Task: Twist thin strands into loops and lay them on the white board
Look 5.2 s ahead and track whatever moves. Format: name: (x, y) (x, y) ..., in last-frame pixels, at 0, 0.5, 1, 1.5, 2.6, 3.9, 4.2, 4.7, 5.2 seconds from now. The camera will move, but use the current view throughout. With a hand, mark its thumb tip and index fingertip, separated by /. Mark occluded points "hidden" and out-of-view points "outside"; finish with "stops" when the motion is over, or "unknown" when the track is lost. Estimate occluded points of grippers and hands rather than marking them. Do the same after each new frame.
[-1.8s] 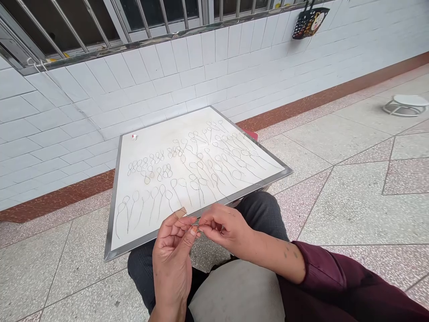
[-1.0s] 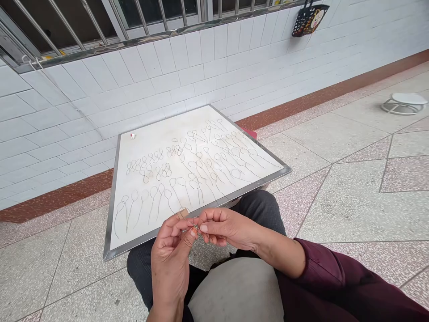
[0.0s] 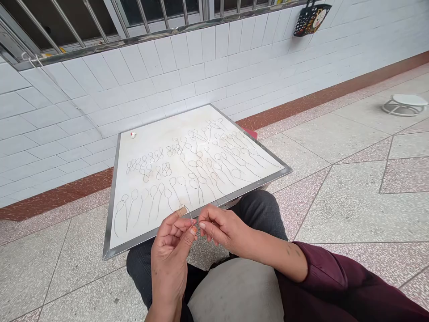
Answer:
left hand: (194, 226)/(184, 213) (193, 226)/(183, 213) (195, 225)/(185, 210) (193, 224)/(183, 212) (196, 222)/(186, 208) (190, 223)/(182, 211) (195, 224)/(185, 210) (195, 222)/(182, 206) (193, 220)/(174, 203)
right hand: (199, 227)/(202, 230) (198, 225)/(200, 228) (200, 225)/(191, 224) (199, 225)/(195, 222) (196, 221)/(197, 220) (195, 228)/(196, 223) (196, 228)/(198, 223) (193, 231)/(198, 220) (193, 231)/(197, 219)

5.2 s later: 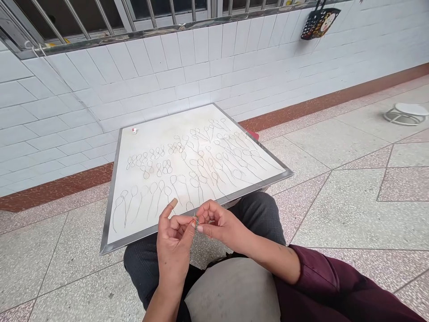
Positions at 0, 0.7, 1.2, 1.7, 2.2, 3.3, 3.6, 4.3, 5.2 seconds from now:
thin wire strand: (196, 222) (196, 221) (188, 219) (192, 223) (192, 221) (181, 235) (170, 236) (185, 252) (189, 250)
left hand: (194, 218)/(176, 200) (196, 226)/(191, 201) (175, 220)/(164, 208) (187, 221)/(180, 212) (179, 219)/(170, 209) (170, 220)/(155, 204) (157, 215)/(139, 199) (182, 224)/(165, 195) (188, 233)/(180, 211)
right hand: (195, 230)/(198, 218) (202, 221)/(194, 221) (197, 213)/(196, 218) (192, 224)/(193, 228) (196, 220)/(194, 221) (186, 250)/(190, 248) (188, 251)/(190, 257) (180, 227)/(174, 225) (188, 225)/(187, 224)

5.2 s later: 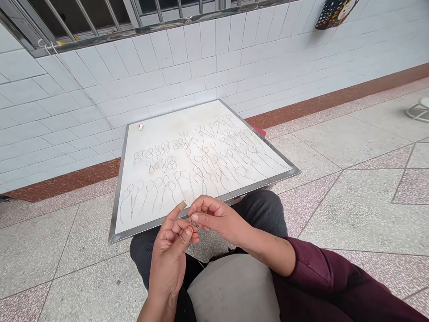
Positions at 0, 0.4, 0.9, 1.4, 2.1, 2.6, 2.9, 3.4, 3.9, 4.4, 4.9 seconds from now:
thin wire strand: (191, 241) (193, 248) (194, 249) (193, 243) (188, 240) (187, 239) (189, 232) (187, 231) (181, 229) (182, 226) (183, 225)
left hand: (191, 225)/(183, 204) (193, 226)/(186, 207) (196, 233)/(190, 225) (193, 228)/(189, 210) (190, 224)/(181, 206) (190, 224)/(178, 207) (192, 226)/(179, 208) (189, 223)/(177, 203) (184, 219)/(174, 204) (182, 225)/(166, 207) (180, 221)/(166, 203)
right hand: (191, 217)/(190, 216) (191, 217)/(194, 218) (190, 217)/(192, 216) (191, 218)/(192, 218) (190, 219)/(194, 218) (192, 211)/(194, 208) (188, 219)/(187, 222) (192, 222)/(194, 227) (184, 218)/(179, 221) (182, 217)/(185, 221) (185, 217)/(186, 219)

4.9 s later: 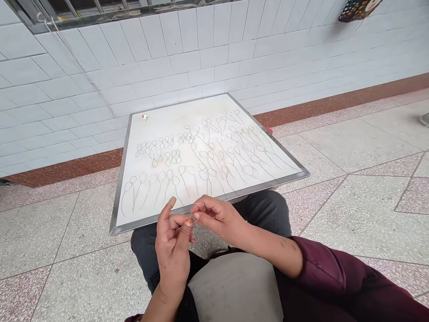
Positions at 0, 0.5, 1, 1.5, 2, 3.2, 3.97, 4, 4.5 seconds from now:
left hand: (189, 220)/(173, 200) (196, 220)/(183, 200) (195, 219)/(181, 199) (196, 219)/(182, 199) (191, 216)/(188, 203) (199, 223)/(191, 204) (192, 225)/(183, 205) stops
right hand: (194, 216)/(194, 219) (198, 215)/(198, 218) (202, 203)/(198, 210) (197, 202)/(199, 207) (197, 204)/(199, 209) (195, 212)/(193, 216) (198, 223)/(190, 227) (198, 223)/(190, 227) (196, 228)/(194, 230)

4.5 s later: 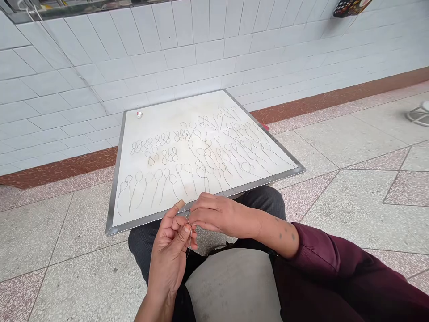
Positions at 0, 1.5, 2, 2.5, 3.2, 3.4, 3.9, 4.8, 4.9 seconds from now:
thin wire strand: (187, 229) (194, 229) (194, 230) (192, 227) (195, 227) (195, 227) (197, 229) stops

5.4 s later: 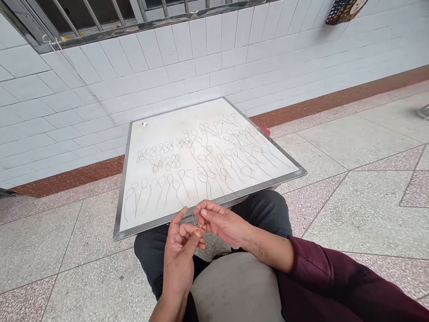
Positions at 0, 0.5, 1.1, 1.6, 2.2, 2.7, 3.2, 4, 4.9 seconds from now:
thin wire strand: (198, 230) (197, 232) (197, 234) (199, 237) (180, 226) (180, 228) (173, 234) (146, 234) hidden
left hand: (198, 228)/(186, 209) (200, 229)/(188, 209) (200, 227)/(194, 213) (203, 228)/(195, 213) (181, 214)/(167, 202) (176, 219)/(160, 206) (166, 223)/(149, 211) (143, 218)/(128, 210) unknown
right hand: (202, 211)/(196, 215) (195, 222)/(192, 222) (195, 223)/(191, 222) (193, 224)/(188, 222) (180, 234)/(184, 233) (181, 235)/(185, 245) (181, 248)/(176, 255) (194, 262)/(188, 272) (247, 228)/(242, 226)

